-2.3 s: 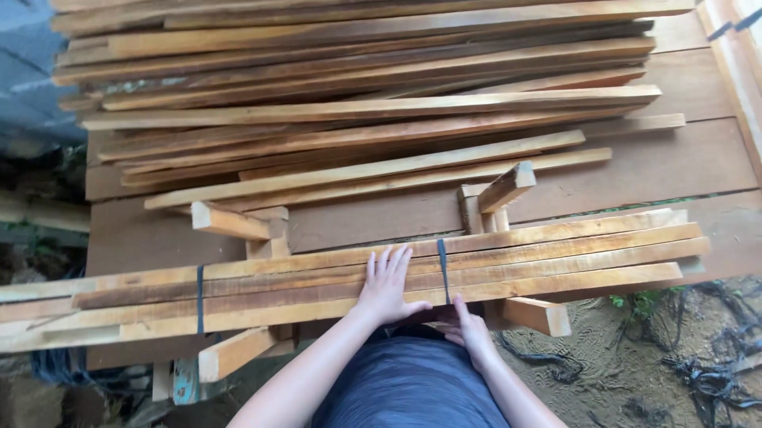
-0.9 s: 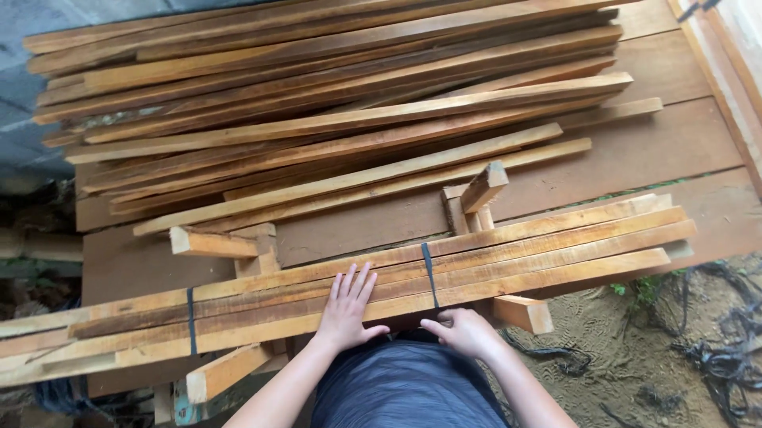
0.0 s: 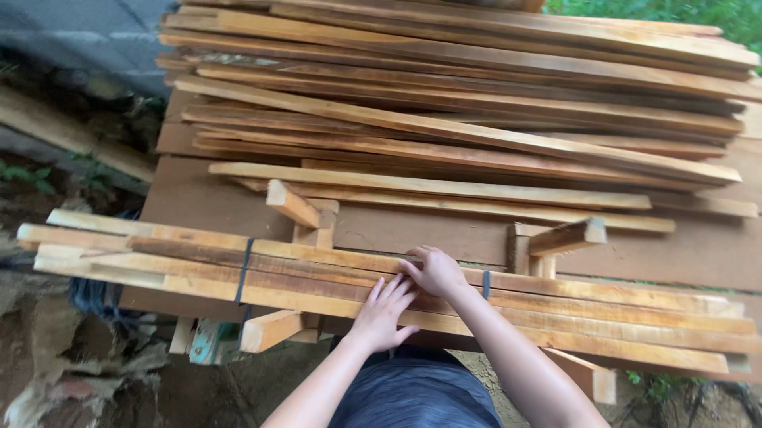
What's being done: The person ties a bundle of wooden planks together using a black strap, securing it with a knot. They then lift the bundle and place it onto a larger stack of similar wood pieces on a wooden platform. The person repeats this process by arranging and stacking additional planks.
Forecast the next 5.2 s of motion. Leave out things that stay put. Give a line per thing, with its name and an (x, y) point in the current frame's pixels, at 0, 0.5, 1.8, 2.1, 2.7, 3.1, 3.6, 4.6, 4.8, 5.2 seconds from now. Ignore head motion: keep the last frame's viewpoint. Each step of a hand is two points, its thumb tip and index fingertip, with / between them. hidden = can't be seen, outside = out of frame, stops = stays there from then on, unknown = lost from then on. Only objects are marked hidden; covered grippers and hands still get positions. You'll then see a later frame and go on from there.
bundle of wooden planks tied with black straps: (367, 289) (358, 289) (308, 287) (308, 287) (310, 283) (314, 284) (312, 290) (391, 286) (396, 284) (398, 290)
left hand: (417, 330)/(415, 290) (200, 292)/(179, 273) (202, 287)/(217, 295) (204, 286)/(222, 286) (212, 283)/(232, 284) (213, 283)/(229, 289) (214, 285)/(228, 287) (424, 304)/(411, 251) (425, 295)/(409, 252) (428, 295)/(414, 262)
right hand: (401, 263)/(410, 255) (263, 268)/(273, 233) (212, 259)/(255, 243) (210, 259)/(254, 245) (201, 261)/(242, 250) (207, 259)/(246, 245) (205, 261)/(235, 238) (462, 296)/(484, 260) (461, 282)/(482, 264) (458, 293)/(471, 274)

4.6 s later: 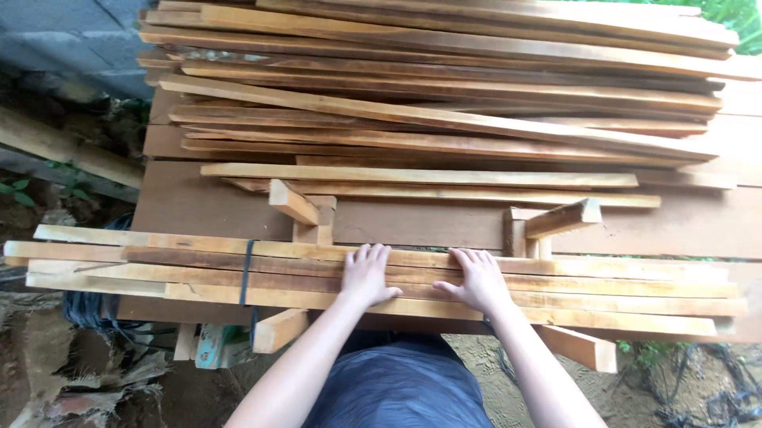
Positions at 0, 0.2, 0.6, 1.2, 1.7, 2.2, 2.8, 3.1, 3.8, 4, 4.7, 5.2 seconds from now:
bundle of wooden planks tied with black straps: (367, 281) (371, 278) (374, 284) (386, 274) (382, 307) (388, 304) (393, 309) (411, 319) (406, 318) (400, 314) (371, 305) (371, 307)
left hand: (399, 295)/(384, 245) (400, 286)/(383, 247) (402, 286)/(389, 256) (404, 291)/(387, 242) (389, 329)/(393, 283) (394, 327)/(389, 290) (548, 294)/(523, 296) (581, 310)/(550, 307) (567, 306)/(551, 299) (460, 313)/(464, 310) (311, 301)/(344, 292) (317, 302)/(348, 293)
right hand: (434, 285)/(453, 248) (432, 272)/(453, 252) (429, 283)/(444, 263) (433, 292)/(460, 252) (449, 335)/(455, 291) (449, 331)/(453, 287) (529, 336)/(516, 346) (568, 321)/(532, 316) (533, 331)/(513, 339) (490, 327)/(489, 324) (310, 295)/(331, 298) (316, 288)/(326, 303)

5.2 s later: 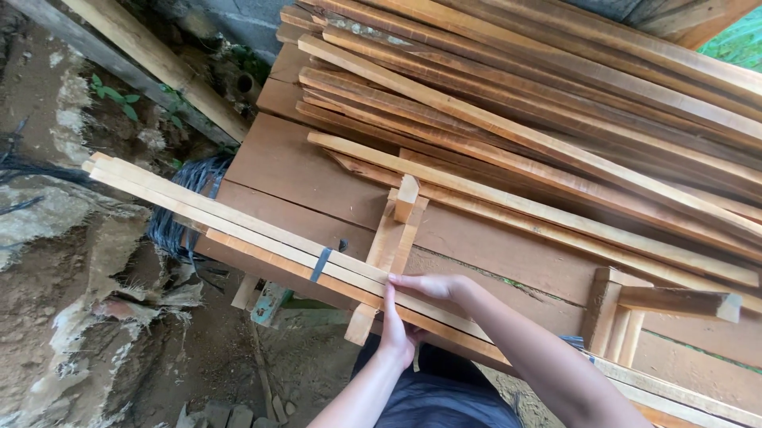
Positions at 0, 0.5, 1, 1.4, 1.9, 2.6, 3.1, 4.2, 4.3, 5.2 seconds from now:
bundle of wooden planks tied with black straps: (435, 311) (442, 316) (448, 314) (442, 278) (446, 271) (445, 265) (449, 266) (456, 270) (460, 269) (450, 262)
left hand: (384, 289)/(409, 289) (402, 302)/(421, 302) (430, 302)/(444, 306) (438, 291)/(428, 295) (438, 280)/(438, 278) (427, 271)/(426, 276) (516, 328)/(513, 267) (484, 319)/(505, 267) (478, 316)/(502, 266) (481, 311)/(503, 265)
right hand: (391, 275)/(388, 292) (435, 271)/(437, 288) (464, 296)/(466, 316) (478, 265)/(498, 282) (479, 262)/(503, 260) (499, 275)/(520, 251) (573, 340)/(553, 336) (556, 332)/(552, 343) (571, 310)/(571, 311) (525, 246)/(544, 271)

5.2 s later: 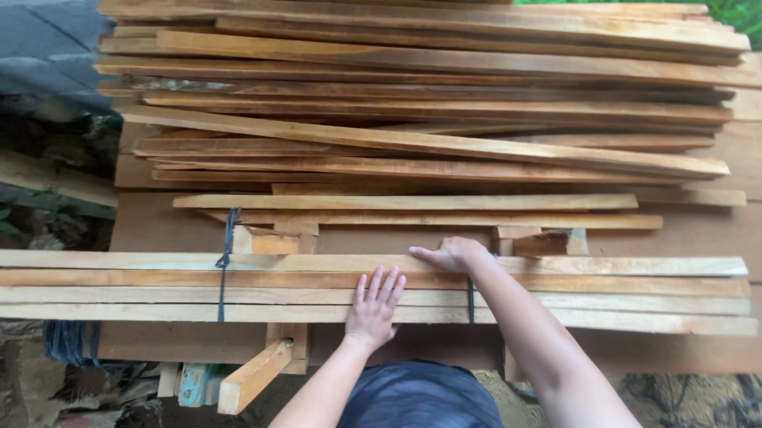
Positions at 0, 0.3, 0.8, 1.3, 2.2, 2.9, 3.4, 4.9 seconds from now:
bundle of wooden planks tied with black straps: (351, 289) (350, 289) (347, 287) (320, 286) (325, 283) (343, 290) (360, 288) outside
left hand: (398, 324)/(401, 275) (409, 330)/(402, 278) (215, 295)/(215, 274) (167, 305)/(198, 312) (193, 306)/(211, 311) (313, 369)/(322, 369) (324, 303)/(338, 298) outside
right hand: (412, 252)/(446, 265) (413, 259)/(432, 254) (250, 301)/(251, 284) (166, 288)/(218, 258) (174, 282)/(206, 263) (385, 269)/(396, 250) (401, 276)/(420, 252) outside

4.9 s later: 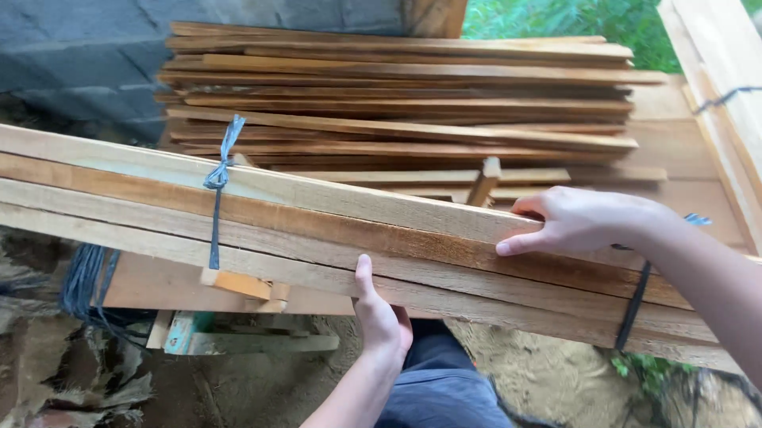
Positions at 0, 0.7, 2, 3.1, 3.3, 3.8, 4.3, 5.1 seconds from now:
bundle of wooden planks tied with black straps: (411, 252) outside outside outside outside outside outside outside
left hand: (361, 258)/(371, 249) (686, 396)/(664, 374) outside outside/(736, 191) outside/(728, 189) (760, 185)/(722, 202) (744, 265)/(700, 270) outside
right hand: (499, 251)/(514, 214) outside outside outside outside outside outside outside

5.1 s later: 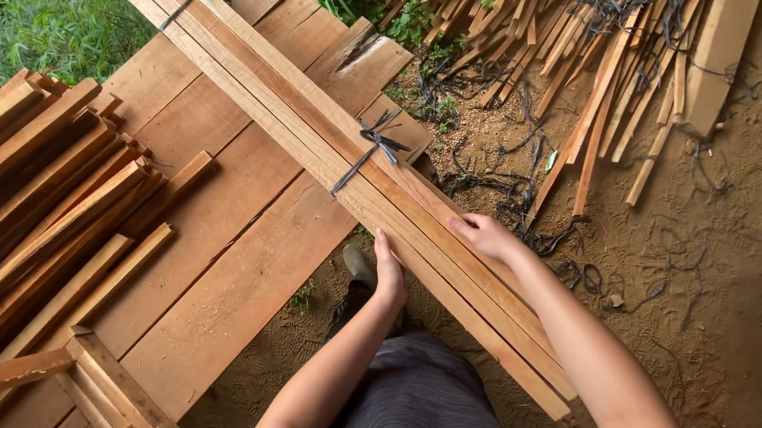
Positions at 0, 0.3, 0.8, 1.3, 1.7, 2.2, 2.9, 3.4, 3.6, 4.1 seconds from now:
bundle of wooden planks tied with black straps: (286, 95) (295, 105) (289, 98) (282, 105) (271, 137) (281, 125) (307, 126) stops
left hand: (378, 231)/(384, 230) (385, 226)/(400, 226) (395, 225)/(386, 231) (309, 212)/(324, 215) (289, 202)/(313, 198) (296, 192)/(309, 198) (327, 220)/(296, 193) (324, 286)/(280, 260) (270, 343)/(221, 323) outside
right hand: (446, 220)/(458, 218) (446, 220)/(455, 224) (451, 221)/(458, 215) (388, 164)/(400, 161) (340, 167)/(338, 168) (350, 171)/(363, 170) (351, 199)/(361, 166) (349, 274)/(351, 235) (297, 328)/(295, 286) outside

